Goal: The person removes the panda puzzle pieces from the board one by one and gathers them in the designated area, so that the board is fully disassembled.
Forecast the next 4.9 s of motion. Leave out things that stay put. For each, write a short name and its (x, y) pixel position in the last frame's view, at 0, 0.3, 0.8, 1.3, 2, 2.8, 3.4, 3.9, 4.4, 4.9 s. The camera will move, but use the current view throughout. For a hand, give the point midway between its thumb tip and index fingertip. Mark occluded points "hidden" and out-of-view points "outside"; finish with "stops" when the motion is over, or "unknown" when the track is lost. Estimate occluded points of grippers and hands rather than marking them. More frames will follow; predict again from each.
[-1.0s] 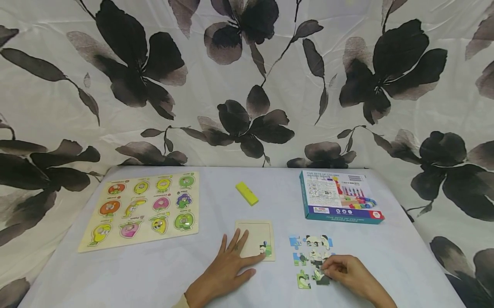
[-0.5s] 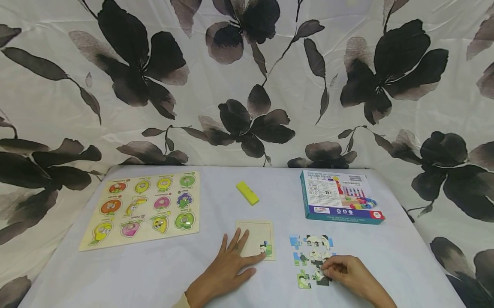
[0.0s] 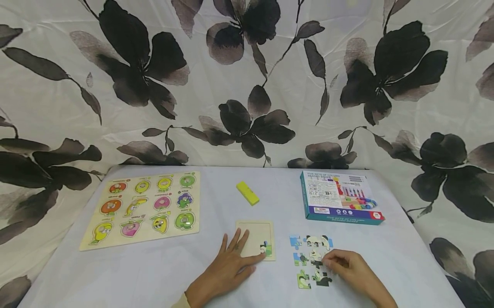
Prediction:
green panda puzzle corner piece: (266, 249) (266, 249) (266, 249) (266, 249) (266, 250) (263, 250) (262, 249) (290, 246) (329, 256) (339, 274)
right hand: (313, 259) (298, 238) (260, 239) (259, 243) (259, 244) (256, 245) (256, 245) (283, 240) (322, 249) (333, 266)

